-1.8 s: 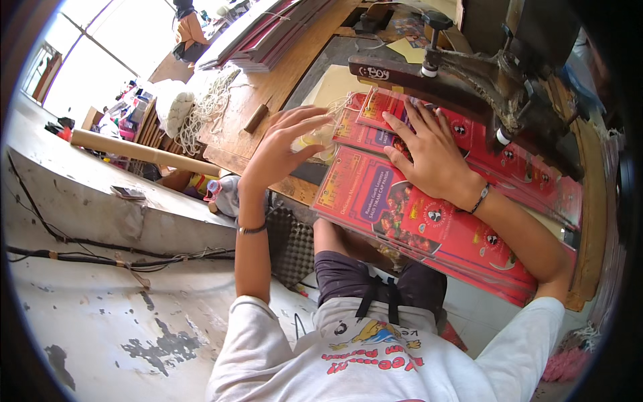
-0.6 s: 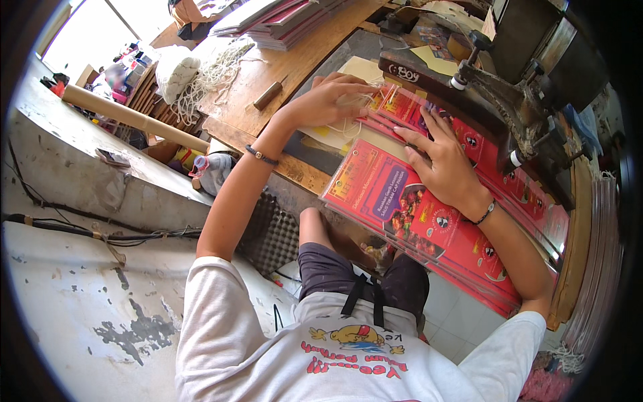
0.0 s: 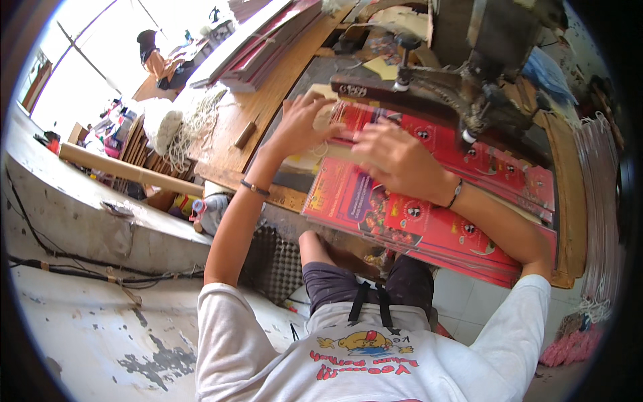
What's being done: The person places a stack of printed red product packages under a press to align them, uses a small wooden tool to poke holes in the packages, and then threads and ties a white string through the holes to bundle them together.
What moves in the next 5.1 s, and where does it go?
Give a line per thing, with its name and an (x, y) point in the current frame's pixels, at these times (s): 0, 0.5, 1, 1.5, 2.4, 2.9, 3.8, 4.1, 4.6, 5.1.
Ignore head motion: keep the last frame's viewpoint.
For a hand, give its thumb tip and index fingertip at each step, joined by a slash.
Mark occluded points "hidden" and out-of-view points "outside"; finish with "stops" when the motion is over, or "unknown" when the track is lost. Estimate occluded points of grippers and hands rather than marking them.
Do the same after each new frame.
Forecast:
stack of red packages with strings: (448, 152) (441, 154) (445, 153) (449, 155) (451, 189) (449, 213) (433, 157) (426, 158) (415, 161) (414, 165)
left hand: (341, 141)/(331, 102) (340, 154)/(333, 107) (331, 147)/(330, 107) (332, 143)/(338, 110) (295, 166)/(310, 140) (300, 179)/(299, 146) (303, 131)/(304, 106) (302, 132)/(276, 104) (299, 140)/(280, 119) (297, 142)/(278, 127)
right hand: (369, 167)/(359, 153) (502, 183)/(500, 180) (542, 199)/(551, 191) (544, 190)/(546, 204) (558, 220)/(554, 228) (585, 261)/(586, 249) (562, 226)/(567, 220) (558, 221)/(563, 211) (559, 227)/(566, 218) (558, 234)/(565, 224)

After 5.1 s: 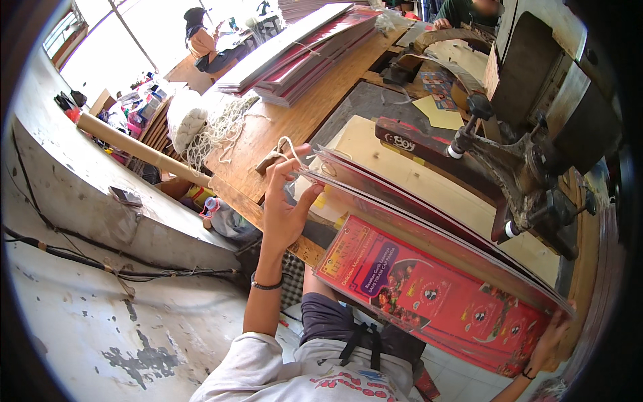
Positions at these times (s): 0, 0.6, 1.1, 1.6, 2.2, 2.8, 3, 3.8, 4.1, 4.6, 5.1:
stack of red packages with strings: (440, 227) (440, 234) (445, 231) (436, 286) (468, 222) (459, 217) stops
wooden-handled awl: (267, 161) (267, 161) (267, 161) (267, 161) (267, 161) (270, 158) (252, 153) (375, 250) (352, 274) (370, 250) (355, 277)
long red printed package: (438, 300) (438, 300) (438, 300) (438, 300) (438, 300) (438, 300) (438, 300) (436, 307) (438, 312) (435, 313) (436, 327)
left hand: (322, 185)/(303, 164) (328, 194)/(304, 151) (294, 183)/(280, 145) (316, 211)/(311, 180) (354, 196)/(355, 149) (266, 164)/(262, 155) (254, 169)/(249, 159) (337, 295)/(348, 284) (346, 315)/(354, 313) (313, 293)/(344, 287) (330, 304)/(347, 289)
right hand: (559, 313)/(568, 303) (560, 307)/(567, 298) (574, 311)/(577, 302) (544, 322)/(551, 313) (543, 288)/(555, 264) (516, 312)/(518, 298) (461, 312)/(465, 287) (356, 250)/(350, 239) (340, 289)/(339, 274) (352, 261)/(353, 262) (341, 289)/(344, 288)

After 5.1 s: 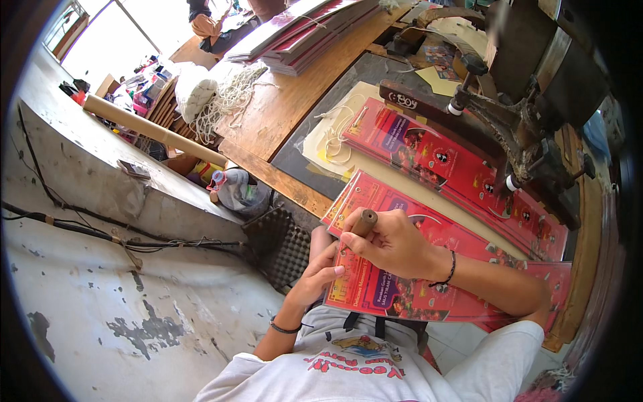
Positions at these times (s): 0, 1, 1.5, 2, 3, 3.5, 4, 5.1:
wooden-handled awl: (363, 225) (358, 255) (377, 230) (371, 211) (381, 227) (381, 235) (360, 260) (369, 243)
long red printed package: (442, 288) (431, 302) (437, 298) (434, 293) (433, 296) (435, 298) (434, 304) (432, 297)
left hand: (337, 259)/(354, 246) (338, 257)/(356, 269) (347, 257)/(353, 277) (348, 257)/(349, 279) (353, 260)/(352, 276) (346, 333)/(359, 292) (376, 316)/(379, 302) (392, 301)/(393, 297)
right hand: (349, 237)/(351, 237) (341, 260)/(347, 247) (354, 244)/(358, 238) (352, 228)/(356, 224) (359, 244)/(360, 236) (358, 252)/(359, 242) (345, 275)/(346, 268) (359, 251)/(357, 242)

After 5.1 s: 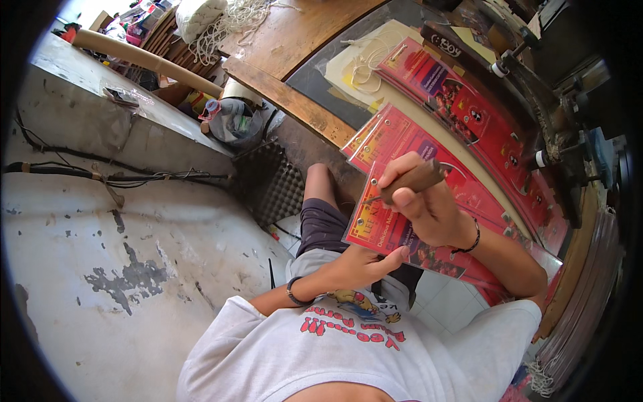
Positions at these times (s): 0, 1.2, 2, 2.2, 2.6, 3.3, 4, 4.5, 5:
wooden-handled awl: (412, 183) hidden hidden hidden hidden hidden hidden hidden (433, 126)
long red printed package: (447, 256) (462, 239) (462, 239) (462, 239) (462, 239) (462, 239) (462, 239) (456, 235) (450, 234)
white string: hidden hidden hidden hidden (257, 33) (354, 105) (341, 144) (396, 172) (503, 242)
left hand: (405, 254)/(404, 250) outside (277, 84)/(279, 87) (242, 39)/(233, 32) (253, 44)/(251, 39) (400, 216)/(413, 205) (250, 182)/(249, 160) (347, 251)/(355, 226) (351, 227)/(364, 210)
right hand: (394, 192)/(388, 182) (425, 127)/(413, 114) (419, 137)/(411, 131) (410, 137)/(403, 132) (406, 140)/(401, 134) (392, 173)/(388, 163) (413, 130)/(409, 120) unknown

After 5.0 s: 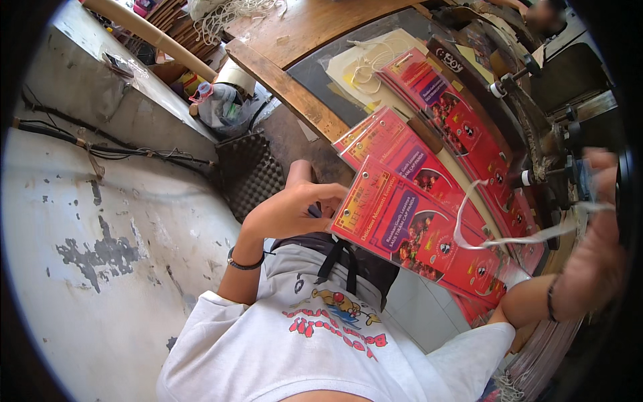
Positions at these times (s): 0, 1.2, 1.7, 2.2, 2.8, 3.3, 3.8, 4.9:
long red printed package: (430, 239) (412, 244) (410, 251) (415, 256) (416, 252) (417, 252) (419, 258) (417, 247)
white string: (492, 242) (396, 267) (396, 268) (398, 268) (401, 267) (401, 267) (396, 262) (327, 214)
left hand: (331, 224)/(346, 208) (334, 226)/(347, 211) (335, 220)/(347, 209) (334, 214)/(339, 208) (332, 221)/(344, 207) (330, 218)/(335, 215) (331, 221)/(338, 211) (312, 214)/(317, 223)
right hand: (568, 213)/(563, 173) (369, 227)/(351, 206) (372, 225)/(352, 210) (360, 214)/(349, 199) (366, 198)/(356, 193) (363, 202)/(356, 197) (365, 226)/(351, 215) (361, 222)/(358, 213)

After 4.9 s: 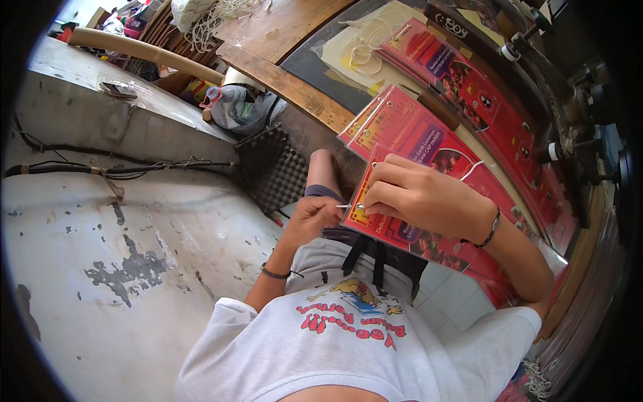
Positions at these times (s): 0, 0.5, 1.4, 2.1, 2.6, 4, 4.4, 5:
long red printed package: (441, 238) (440, 235) (437, 237) (441, 241) (446, 238) (452, 233) (453, 227) (455, 226)
white string: (347, 206) (322, 205) (460, 154) (329, 196) (476, 182) (366, 171) (369, 162) (379, 166)
left hand: (333, 206)/(340, 215) (282, 199)/(284, 214) (323, 216)/(330, 186) (239, 189)/(240, 189) (345, 198)/(362, 196) (365, 185)/(359, 174) (360, 175)/(358, 171) (375, 180)/(378, 143)
right hand: (381, 214)/(377, 205) (387, 208)/(376, 200) (378, 213)/(377, 201) (388, 202)/(380, 191) (387, 201)/(376, 191) (382, 184)/(382, 173) (385, 185)/(378, 154) (386, 181)/(390, 166)

